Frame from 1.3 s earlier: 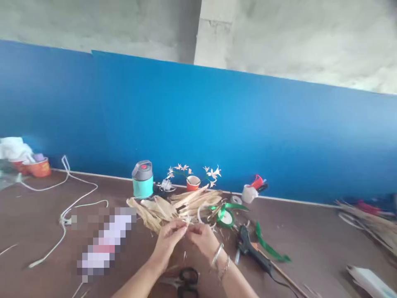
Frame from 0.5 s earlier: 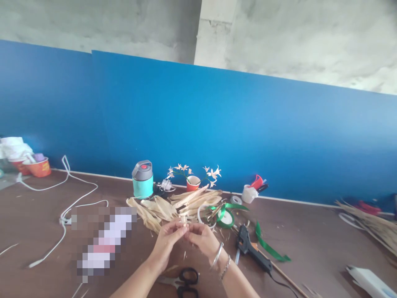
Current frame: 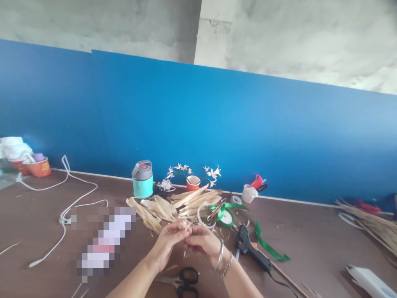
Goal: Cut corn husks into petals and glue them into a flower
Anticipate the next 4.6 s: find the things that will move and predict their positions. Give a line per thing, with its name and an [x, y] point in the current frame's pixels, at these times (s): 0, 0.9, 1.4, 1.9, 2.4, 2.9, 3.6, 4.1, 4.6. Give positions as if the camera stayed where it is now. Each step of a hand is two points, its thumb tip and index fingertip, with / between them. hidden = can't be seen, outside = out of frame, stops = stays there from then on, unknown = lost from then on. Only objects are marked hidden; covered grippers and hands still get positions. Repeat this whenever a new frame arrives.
small corn husk flower: [186, 226] [187, 228] [186, 230] [187, 232] [184, 225] [183, 225] [180, 221] [182, 223] [180, 221]
left hand: [188, 232]/[187, 237] [191, 234]/[190, 236] [191, 234]/[187, 238] [191, 233]/[187, 239] [182, 227]/[184, 231] [181, 227]/[183, 232] [184, 225]/[184, 224] [188, 227]/[188, 229] [183, 221]/[182, 226]
right hand: [184, 239]/[186, 241] [186, 239]/[187, 241] [186, 240]/[187, 241] [186, 239]/[188, 241] [189, 222]/[191, 232] [187, 230]/[190, 236] [184, 231]/[186, 235] [189, 230]/[190, 233] [183, 237]/[184, 238]

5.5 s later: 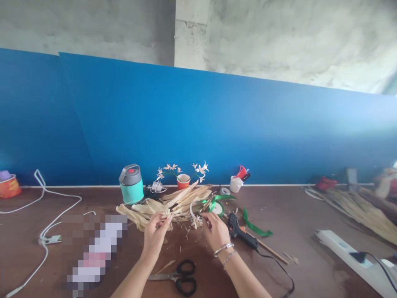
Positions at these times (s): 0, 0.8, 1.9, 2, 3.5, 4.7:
black-handled scissors: [176, 276] [176, 276] [176, 276] [176, 276] [184, 252] [193, 231]
wide dried corn husk piece: hidden hidden [159, 210] [159, 210] [151, 217] [181, 227]
left hand: [172, 217]/[170, 218] [181, 226]/[181, 228] [180, 230]/[180, 231] [174, 224]/[177, 223] [155, 213]/[155, 207] [175, 226]/[176, 228]
right hand: [205, 219]/[200, 217] [207, 218]/[205, 221] [205, 221]/[200, 221] [207, 220]/[201, 219] [190, 260]/[182, 248] [183, 240]/[187, 227]

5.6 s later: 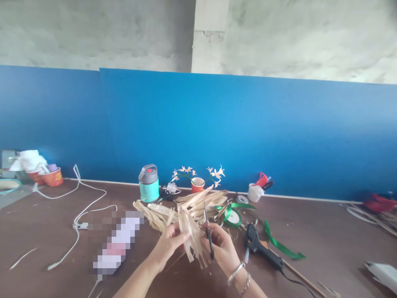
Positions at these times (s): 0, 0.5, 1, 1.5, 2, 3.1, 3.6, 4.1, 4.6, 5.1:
black-handled scissors: [208, 233] [217, 235] [195, 252] [196, 248] [196, 247] [198, 249] stops
wide dried corn husk piece: [191, 232] [179, 217] [180, 217] [182, 219] [182, 219] [187, 222] stops
left hand: [191, 231]/[194, 232] [180, 219]/[180, 221] [184, 222]/[185, 231] [187, 224]/[193, 225] [185, 223]/[190, 229] [189, 226]/[188, 230] [191, 228]/[189, 225] [188, 228]/[188, 225] [187, 233]/[190, 221] [187, 231]/[189, 216]
right hand: [199, 242]/[202, 229] [205, 234]/[208, 229] [187, 260]/[189, 257] [187, 255]/[188, 253] [183, 251]/[189, 254] [187, 256]/[192, 251] [189, 252]/[193, 250] [190, 255]/[191, 255] [190, 255]/[194, 254] [190, 257]/[194, 251]

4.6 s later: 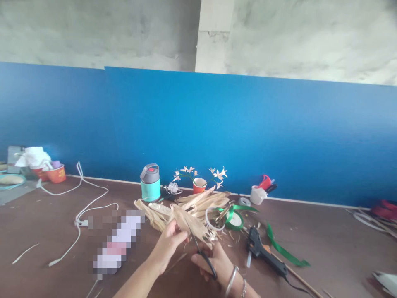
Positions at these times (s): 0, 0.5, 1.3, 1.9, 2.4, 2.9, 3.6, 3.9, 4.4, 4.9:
black-handled scissors: [200, 251] [201, 252] [203, 251] [203, 250] [217, 231] [214, 234] [236, 225] [215, 237] [209, 242] [201, 248]
wide dried corn husk piece: [190, 224] [190, 224] [191, 223] [189, 220] [185, 218] [161, 207] [177, 214] [198, 238] [180, 217] [182, 217]
left hand: [188, 234]/[191, 222] [188, 232]/[190, 217] [187, 232]/[188, 219] [186, 228]/[187, 218] [182, 225]/[184, 219] [158, 211]/[152, 206] [177, 219]/[180, 225] [194, 244]/[193, 252] [177, 219]/[179, 224] [184, 220]/[186, 228]
right hand: [190, 257]/[194, 256] [190, 258]/[194, 253] [193, 258]/[197, 255] [194, 255]/[194, 241] [209, 229]/[209, 224] [206, 234]/[204, 230] [227, 223]/[224, 214] [206, 246]/[204, 225] [198, 245]/[199, 232] [192, 253]/[190, 248]

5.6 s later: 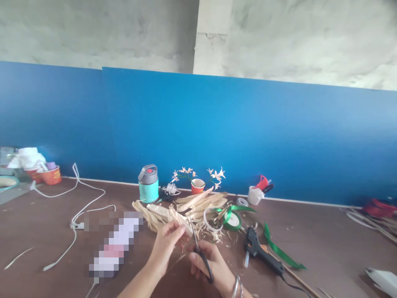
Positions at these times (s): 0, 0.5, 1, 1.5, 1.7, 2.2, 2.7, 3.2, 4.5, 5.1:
left hand: [188, 226]/[185, 235] [188, 225]/[185, 234] [187, 225]/[185, 232] [185, 225]/[184, 234] [185, 224]/[184, 235] [183, 226]/[185, 233] [183, 227]/[184, 237] [182, 226]/[183, 231] [183, 230]/[180, 234] [184, 224]/[179, 229]
right hand: [190, 256]/[188, 255] [190, 256]/[188, 254] [187, 257]/[188, 255] [186, 257]/[187, 256] [187, 259]/[188, 256] [188, 262]/[191, 260] [190, 262]/[192, 263] [192, 264]/[194, 264] [192, 267]/[194, 267] [192, 265]/[192, 262]

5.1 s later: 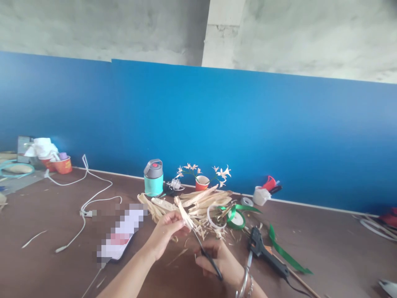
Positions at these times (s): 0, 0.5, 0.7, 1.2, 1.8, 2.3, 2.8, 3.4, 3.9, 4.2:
left hand: [188, 220]/[183, 224] [189, 224]/[184, 227] [190, 224]/[184, 226] [190, 225]/[184, 226] [190, 224]/[184, 226] [190, 225]/[185, 227] [190, 224]/[185, 227] [192, 226]/[187, 229] stops

